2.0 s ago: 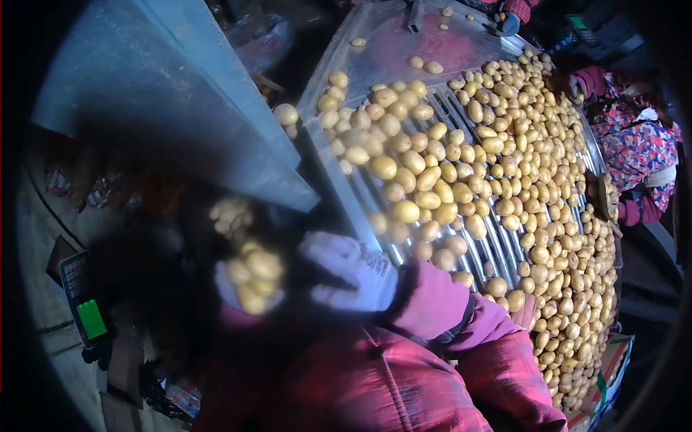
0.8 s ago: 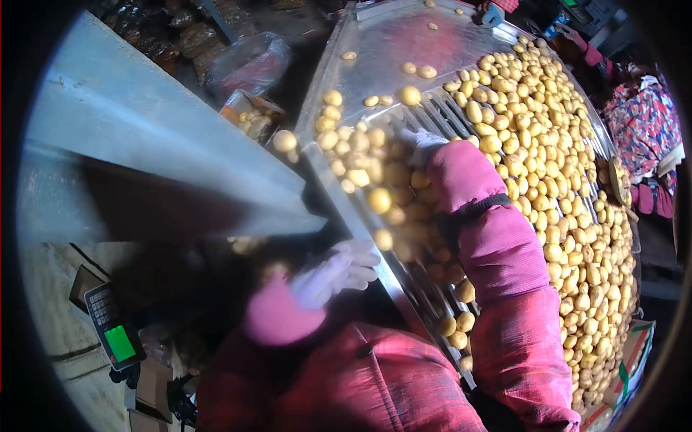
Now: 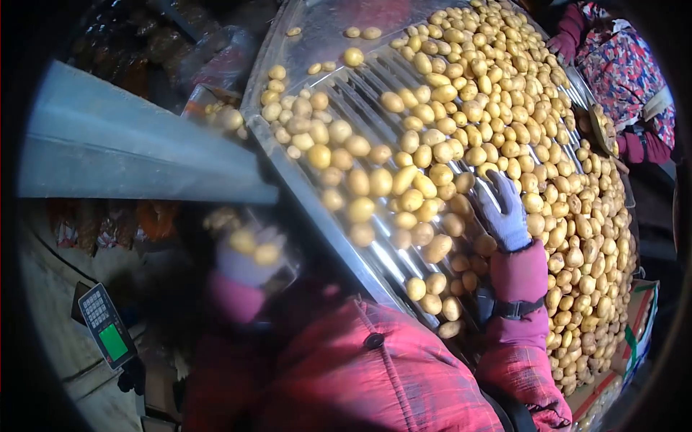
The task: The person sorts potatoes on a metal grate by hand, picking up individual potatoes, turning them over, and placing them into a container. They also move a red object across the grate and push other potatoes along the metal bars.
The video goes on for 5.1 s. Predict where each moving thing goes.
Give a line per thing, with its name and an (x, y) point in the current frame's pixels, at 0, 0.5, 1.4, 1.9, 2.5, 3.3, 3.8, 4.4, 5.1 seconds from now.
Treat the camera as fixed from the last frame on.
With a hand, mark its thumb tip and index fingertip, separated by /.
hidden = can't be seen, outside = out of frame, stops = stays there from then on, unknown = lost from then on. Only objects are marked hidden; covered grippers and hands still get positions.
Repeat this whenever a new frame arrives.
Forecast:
round yellow potato: hidden hidden hidden hidden hidden hidden (429, 170) (413, 196) (407, 196)
round yellow potato: hidden hidden hidden hidden hidden hidden hidden (429, 122) (414, 165)
left hand: (278, 246)/(290, 231) (328, 198)/(332, 176) (385, 151)/(378, 139) (381, 145)/(370, 139) (380, 140)/(372, 138) (394, 166)/(397, 155) (375, 150)/(413, 159) (386, 155)/(416, 158) (371, 142)/(412, 149)
right hand: (477, 193)/(487, 170) (421, 155)/(432, 119) (443, 84)/(456, 67) (505, 112)/(517, 101) (494, 164)/(497, 143) (459, 161)/(465, 137) (431, 162)/(433, 140) (428, 133)/(430, 105) (451, 124)/(454, 101)

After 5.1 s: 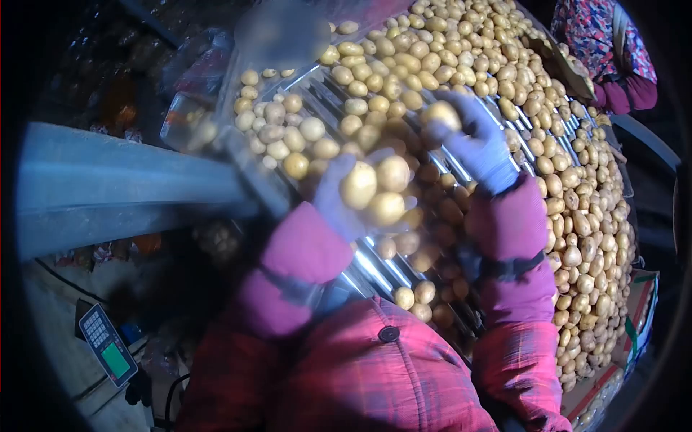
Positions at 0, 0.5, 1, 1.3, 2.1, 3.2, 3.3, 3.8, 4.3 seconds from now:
red flat scraper block: (523, 279) (523, 279) (523, 279) (523, 279) hidden (470, 242) (523, 274) (459, 260) hidden
oval yellow potato: (358, 185) (233, 305) hidden hidden hidden hidden hidden hidden hidden
round yellow potato: (386, 208) (249, 323) hidden hidden hidden hidden hidden hidden hidden
round yellow potato: (393, 174) (249, 302) hidden hidden hidden hidden hidden hidden hidden
round yellow potato: (439, 119) (237, 281) hidden hidden hidden hidden hidden hidden hidden
left hand: (342, 153)/(391, 156) (235, 308)/(260, 287) (192, 251)/(205, 242) (240, 269)/(261, 267) (320, 295)/(328, 264) (374, 257)/(374, 240) (370, 261)/(375, 246) (378, 252)/(378, 236) (380, 252)/(381, 233)
right hand: (432, 127)/(436, 98) (252, 305)/(233, 264) (279, 316)/(283, 286) (402, 287)/(409, 251) (504, 212)/(514, 191) (463, 285)/(487, 260) (501, 308)/(526, 292) (455, 310)/(471, 282) (479, 202)/(498, 172)

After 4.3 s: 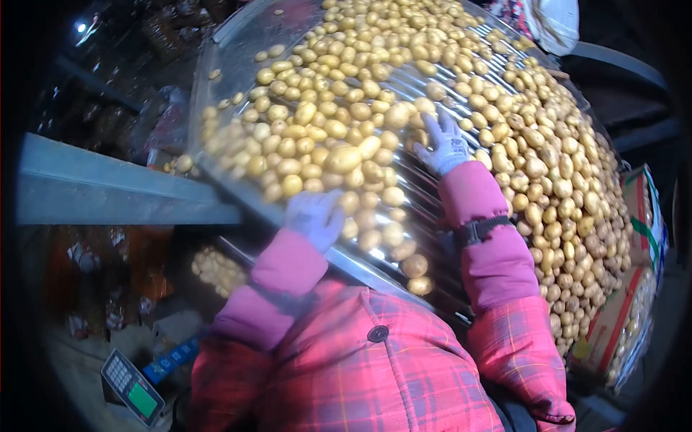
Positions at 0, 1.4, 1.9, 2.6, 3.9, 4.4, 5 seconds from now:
long yellow potato: (344, 160) (305, 180) (288, 210) (205, 302) hidden hidden hidden
round tan potato: hidden (323, 201) (295, 241) (216, 309) hidden hidden hidden
plump yellow potato: hidden (346, 179) (320, 220) (215, 292) hidden hidden hidden
round yellow potato: hidden hidden (363, 150) (202, 289) hidden hidden hidden
left hand: (340, 209)/(338, 193) (337, 193)/(352, 171) (290, 228)/(311, 198) (192, 307)/(205, 290) (331, 177)/(328, 136) (346, 172)/(350, 148) (307, 180)/(309, 168)
right hand: (417, 144)/(424, 115) (390, 172)/(384, 143) (354, 161)/(359, 132) (265, 275)/(255, 258) (461, 254)/(468, 221) (461, 247)/(473, 209) (462, 246)/(474, 208)

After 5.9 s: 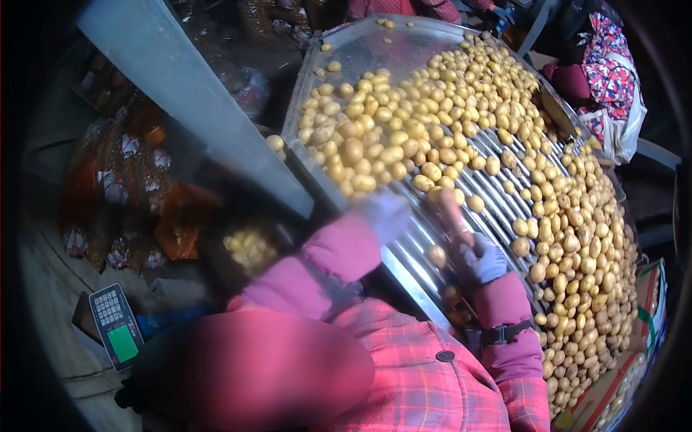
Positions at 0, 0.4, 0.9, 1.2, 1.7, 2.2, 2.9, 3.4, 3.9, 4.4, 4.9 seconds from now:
red flat scraper block: (456, 221) (499, 193) (499, 191) (500, 192) (496, 195) (520, 259) (441, 125) (522, 151) (486, 114) (417, 120) (636, 277)
left hand: (403, 212)/(398, 205) (337, 127)/(324, 115) (375, 135)/(377, 111) (374, 264)/(379, 249) (223, 192)/(228, 190) (381, 237)/(385, 207) (373, 169)/(365, 142) (371, 166)/(363, 139) (373, 164)/(365, 136) (370, 168)/(361, 142) (384, 176)/(380, 150)
right hand: (467, 245)/(470, 239) (493, 215)/(510, 205) (491, 216)/(509, 203) (492, 216)/(510, 204) (493, 218)/(506, 208) (514, 277)/(530, 257) (414, 126)/(430, 128) (509, 163)/(523, 155) (469, 110)/(477, 111) (414, 144)/(415, 129) (621, 283)/(627, 282)

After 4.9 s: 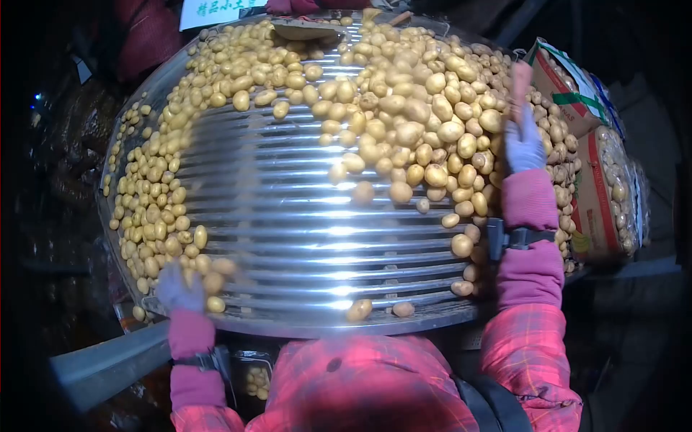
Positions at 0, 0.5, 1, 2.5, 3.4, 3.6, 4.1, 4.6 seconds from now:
red flat scraper block: (520, 93) (474, 98) (361, 147) (256, 251) (342, 221) (284, 295) (375, 177) hidden
left hand: (195, 275)/(174, 260) (205, 251)/(198, 231) (292, 144)/(283, 132) (244, 283)/(238, 264) (256, 285)/(248, 273) (256, 287)/(244, 271) (258, 285)/(244, 272) (241, 283)/(233, 272)
right hand: (506, 117)/(514, 106) (474, 118)/(474, 101) (386, 172)/(377, 154) (296, 267)/(272, 252) (361, 259)/(348, 231) (327, 303)/(298, 290) (403, 190)/(401, 167) (393, 183)/(384, 159)

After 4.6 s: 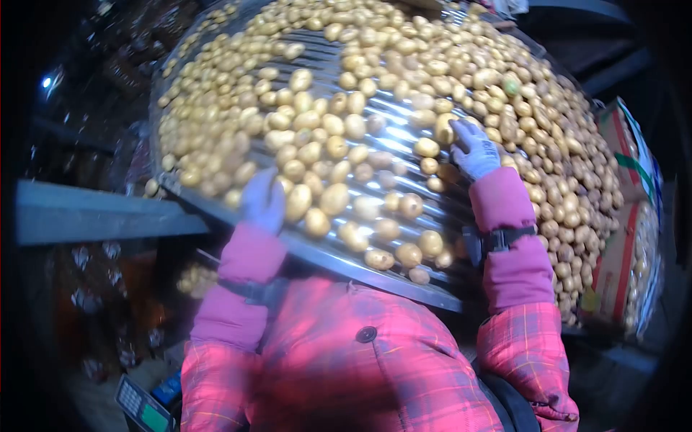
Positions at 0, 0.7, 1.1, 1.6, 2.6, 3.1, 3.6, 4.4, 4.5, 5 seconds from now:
large oval potato: (297, 202) (300, 196) (305, 181) (239, 215) (171, 296) hidden hidden hidden hidden hidden
large golden potato: (446, 129) (444, 106) (375, 153) (274, 212) (193, 306) hidden hidden hidden hidden hidden
left hand: (273, 184)/(270, 172) (307, 201)/(289, 179) (277, 174)/(316, 160) (218, 201)/(251, 186) (162, 299)/(179, 275) (131, 306)/(135, 293) (223, 229)/(242, 221) (288, 139)/(290, 137) (276, 126)/(281, 131) (221, 135)/(253, 123)
right hand: (456, 150)/(455, 126) (442, 98)/(440, 91) (399, 130)/(373, 126) (345, 213)/(324, 192) (226, 236)/(228, 231) (253, 241)/(255, 230) (360, 246)/(362, 207) (306, 84)/(292, 74) (301, 90)/(287, 76) (295, 70)/(301, 66)

